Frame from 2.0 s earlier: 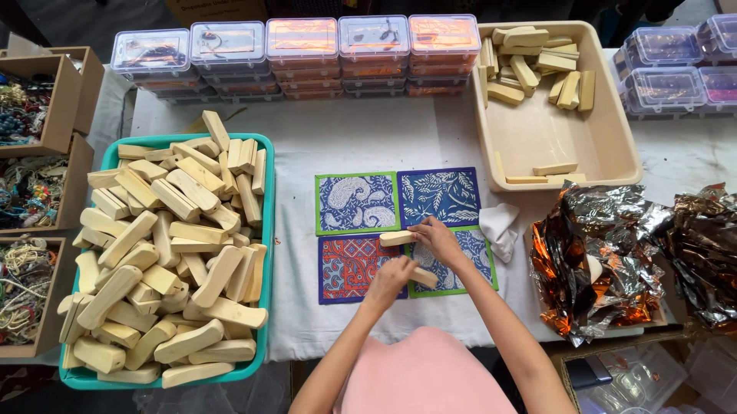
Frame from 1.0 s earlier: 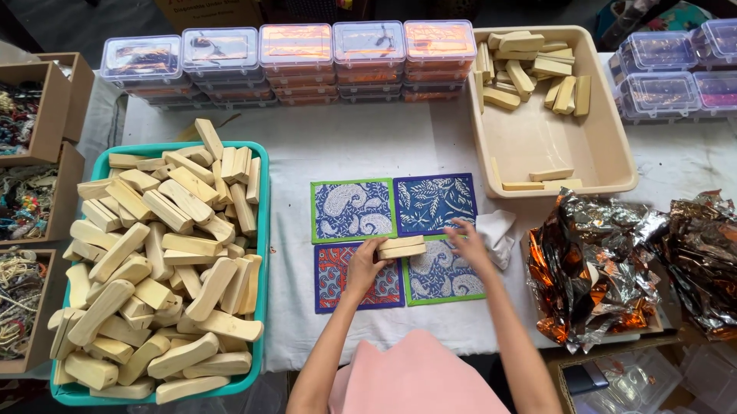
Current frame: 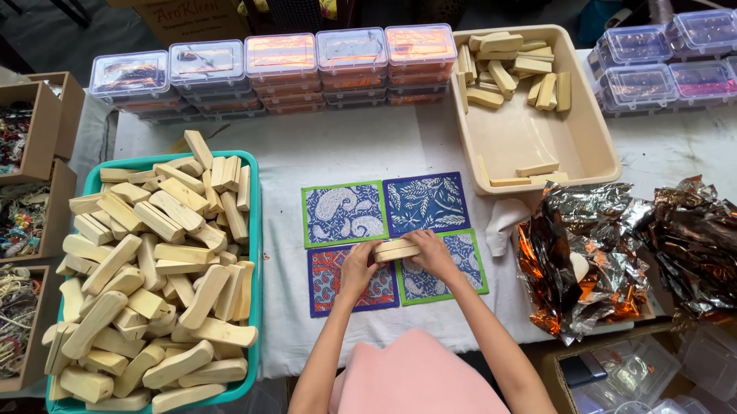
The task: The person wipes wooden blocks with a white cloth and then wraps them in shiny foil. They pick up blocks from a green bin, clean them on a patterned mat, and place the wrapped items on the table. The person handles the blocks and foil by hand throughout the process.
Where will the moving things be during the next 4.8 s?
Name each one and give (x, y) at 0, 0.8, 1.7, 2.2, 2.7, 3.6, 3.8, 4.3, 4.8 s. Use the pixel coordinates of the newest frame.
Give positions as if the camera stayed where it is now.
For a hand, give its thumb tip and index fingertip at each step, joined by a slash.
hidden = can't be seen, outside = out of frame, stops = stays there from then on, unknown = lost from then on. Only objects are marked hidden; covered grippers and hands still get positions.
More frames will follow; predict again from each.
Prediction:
copper and silver foil sheet: hidden hidden hidden (587, 246) (582, 260) (382, 236) (377, 242) (397, 230) (380, 229)
left hand: (383, 265)/(380, 241) (378, 264)/(379, 240) (467, 246)/(460, 231) (585, 253)/(571, 240) (584, 242)/(578, 239) (429, 261)/(428, 258) (421, 287)/(428, 281) (378, 284)/(387, 272) (376, 267)/(388, 251)
right hand: (410, 261)/(403, 236) (415, 261)/(407, 236) (632, 271)/(631, 267) (576, 265)/(585, 249) (563, 269)/(579, 245) (513, 251)/(520, 237) (433, 252)/(448, 220) (415, 245)/(420, 223) (418, 242)/(425, 227)

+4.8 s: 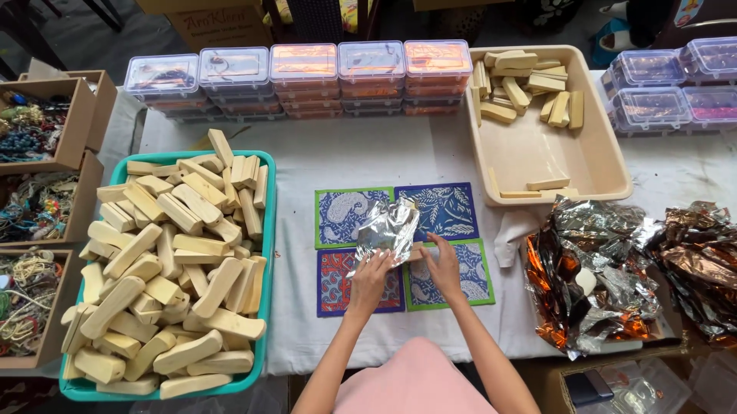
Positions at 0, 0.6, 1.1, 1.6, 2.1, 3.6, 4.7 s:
pale wooden block: (415, 247) (433, 258) (404, 241) (399, 246) (395, 254) stops
pale wooden block: (413, 255) (428, 266) (400, 250) (398, 255) (396, 263) stops
left hand: (382, 270)/(394, 254) (394, 277)/(400, 256) (419, 298)/(416, 268) (387, 279)/(382, 263) (385, 274)/(377, 244) (399, 291)/(391, 277) (385, 275)/(388, 259)
right hand: (424, 247)/(431, 233) (434, 277)/(437, 254) (409, 263)/(417, 240) (407, 264)/(407, 242) (407, 272)/(404, 243) stops

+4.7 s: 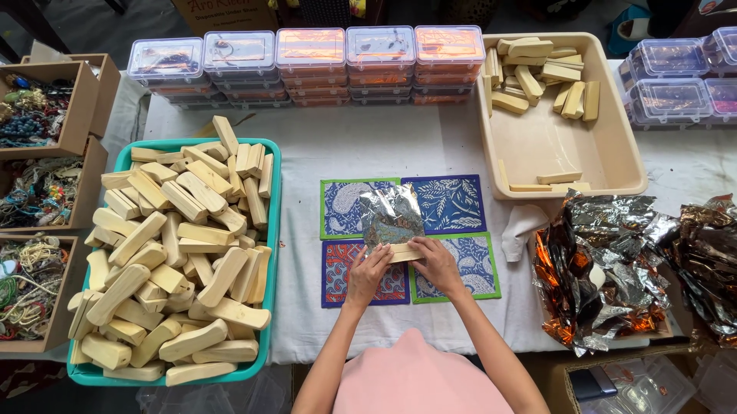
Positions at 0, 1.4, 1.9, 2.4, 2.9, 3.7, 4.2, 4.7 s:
left hand: (388, 267)/(392, 251) (385, 238)/(383, 236) (399, 256)/(395, 237) (399, 254)/(395, 238) (393, 258)/(395, 230) (389, 254)/(388, 223) (367, 245)/(350, 223) (387, 215)/(379, 197)
right hand: (411, 264)/(409, 241) (407, 242)/(412, 241) (416, 232)/(414, 235) (406, 260)/(405, 238) (408, 255)/(402, 229) stops

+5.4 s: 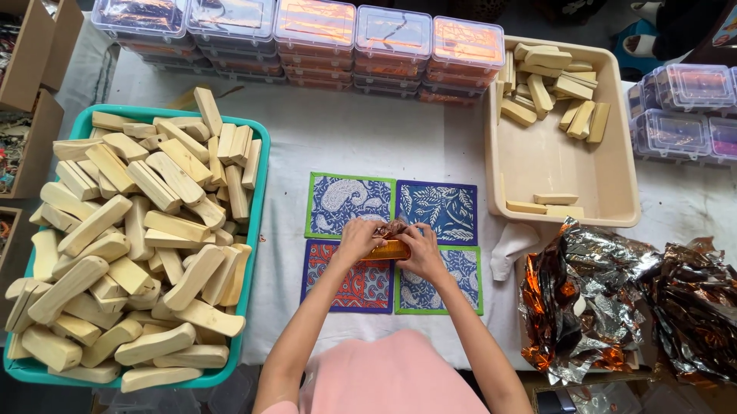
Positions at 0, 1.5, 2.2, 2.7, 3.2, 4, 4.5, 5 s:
copper and silver foil sheet: (387, 243) (384, 248) (387, 254) (391, 257) (390, 259) (395, 260) (400, 278) (397, 286)
left hand: (386, 244)/(385, 226) (378, 259)/(384, 242) (374, 255)/(380, 243) (379, 254)/(377, 247) (379, 269)/(377, 248) (381, 274)/(377, 253) (386, 285)/(382, 265) (382, 293)/(378, 274)
right hand: (398, 266)/(396, 237) (408, 246)/(397, 237) (405, 256)/(405, 246) (407, 251)/(407, 243) (406, 248)/(408, 240) (404, 235)/(401, 225) (426, 238)/(410, 236) (433, 256)/(431, 221)

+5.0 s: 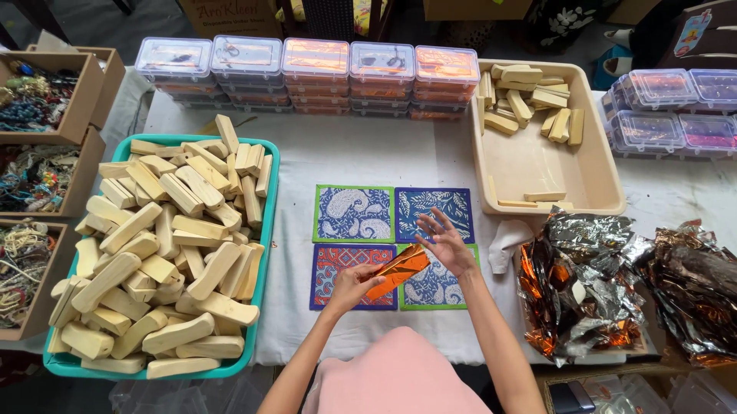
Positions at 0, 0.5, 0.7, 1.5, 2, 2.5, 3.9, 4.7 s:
copper and silver foil sheet: (397, 271) (390, 276) (387, 275) (382, 266) (383, 265) (372, 253) (332, 196) (332, 196)
white cloth: (508, 243) (508, 243) (508, 243) (508, 243) (508, 243) (508, 243) (508, 243) (406, 258)
left hand: (385, 281)/(381, 266) (377, 283)/(376, 272) (374, 280)/(375, 271) (366, 270)/(374, 272) (367, 268)/(374, 272) (361, 259)/(367, 260) (329, 235)/(331, 229) (373, 271)/(357, 247)
right hand: (429, 243)/(425, 214) (425, 238)/(426, 223) (415, 245)/(413, 231) (417, 238)/(418, 232) (419, 232)/(420, 226) (440, 214)/(440, 211) (412, 255)/(420, 239) (413, 275)/(413, 257)

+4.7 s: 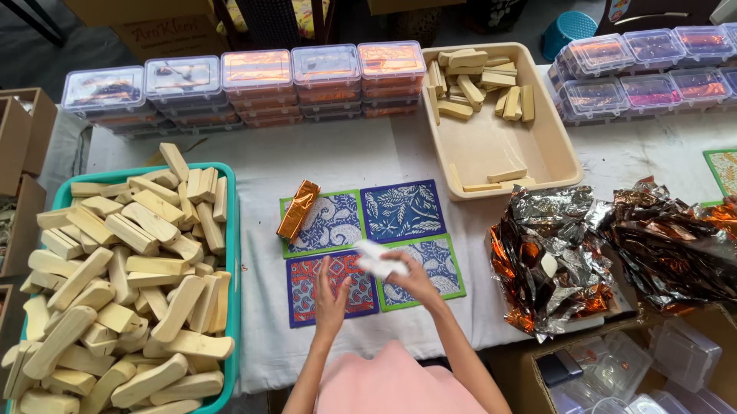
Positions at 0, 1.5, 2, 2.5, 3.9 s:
white cloth: (379, 260) (396, 280) (395, 274) (392, 273) (383, 280)
pale wooden block: (507, 176) (505, 171) (500, 175) (497, 149) hidden
left hand: (347, 279)/(327, 258) (385, 277)/(377, 266) (384, 268)/(376, 260) (381, 267)/(372, 259) (374, 286)/(365, 284)
right hand: (388, 276)/(386, 258) (498, 173)/(502, 161) (496, 191)/(498, 167) (506, 181)/(511, 161) (433, 75)/(444, 70)

